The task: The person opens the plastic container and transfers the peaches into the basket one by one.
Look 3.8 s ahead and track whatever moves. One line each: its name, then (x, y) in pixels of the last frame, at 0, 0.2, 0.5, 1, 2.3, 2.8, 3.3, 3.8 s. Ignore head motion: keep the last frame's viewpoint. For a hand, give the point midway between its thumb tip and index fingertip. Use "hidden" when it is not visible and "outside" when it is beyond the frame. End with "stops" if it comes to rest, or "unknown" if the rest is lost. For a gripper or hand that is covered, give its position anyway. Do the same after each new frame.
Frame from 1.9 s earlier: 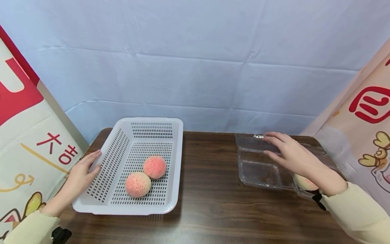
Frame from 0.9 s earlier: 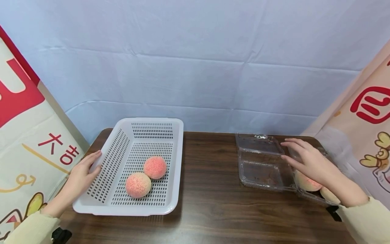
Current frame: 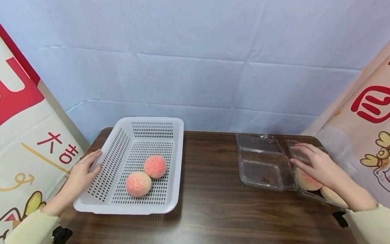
right hand: (295, 155) (298, 156) (300, 158) (305, 161) (307, 173) (306, 175) stops

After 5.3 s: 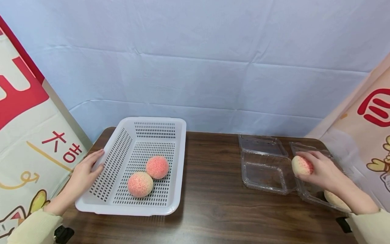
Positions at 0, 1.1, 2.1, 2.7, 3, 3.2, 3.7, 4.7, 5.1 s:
pink and yellow peach: (304, 166) (292, 165) (282, 162) (274, 161) (271, 160) (268, 160) (262, 160) (245, 157) (240, 156)
right hand: (302, 165) (289, 164) (278, 163) (271, 162) (268, 161) (266, 162) (260, 162) (244, 160) (239, 158)

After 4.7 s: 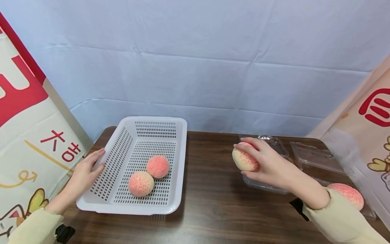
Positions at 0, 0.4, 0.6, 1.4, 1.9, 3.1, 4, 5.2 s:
pink and yellow peach: (246, 157) (241, 155) (239, 154) (225, 155) (217, 156) (197, 158) (182, 159) (161, 169)
right hand: (245, 159) (240, 157) (237, 157) (223, 159) (215, 161) (195, 163) (180, 164) (163, 174)

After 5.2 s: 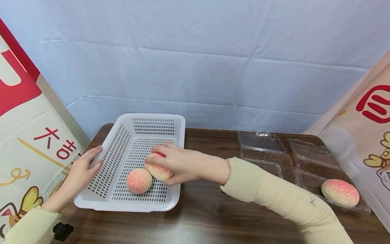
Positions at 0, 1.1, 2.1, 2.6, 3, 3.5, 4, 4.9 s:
pink and yellow peach: (160, 166) (155, 174) (157, 178) (157, 186) (152, 189) stops
right hand: (161, 172) (156, 182) (158, 184) (160, 185) (161, 184) (162, 181) (172, 175) (191, 171)

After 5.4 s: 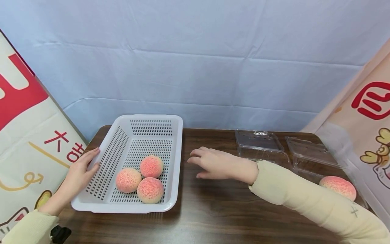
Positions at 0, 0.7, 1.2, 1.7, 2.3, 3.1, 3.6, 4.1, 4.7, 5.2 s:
right hand: (197, 168) (207, 165) (213, 163) (220, 162) (227, 160) (242, 156) (251, 154) (259, 154) (271, 154) (280, 154)

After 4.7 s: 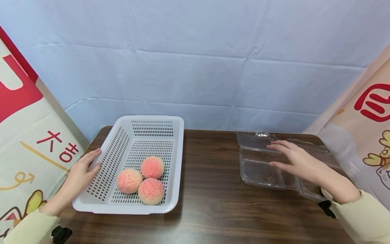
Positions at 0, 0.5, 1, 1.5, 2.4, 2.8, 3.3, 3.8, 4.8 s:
right hand: (272, 155) (282, 156) (289, 157) (296, 157) (307, 159) (311, 160) (315, 164) (321, 168) (331, 177)

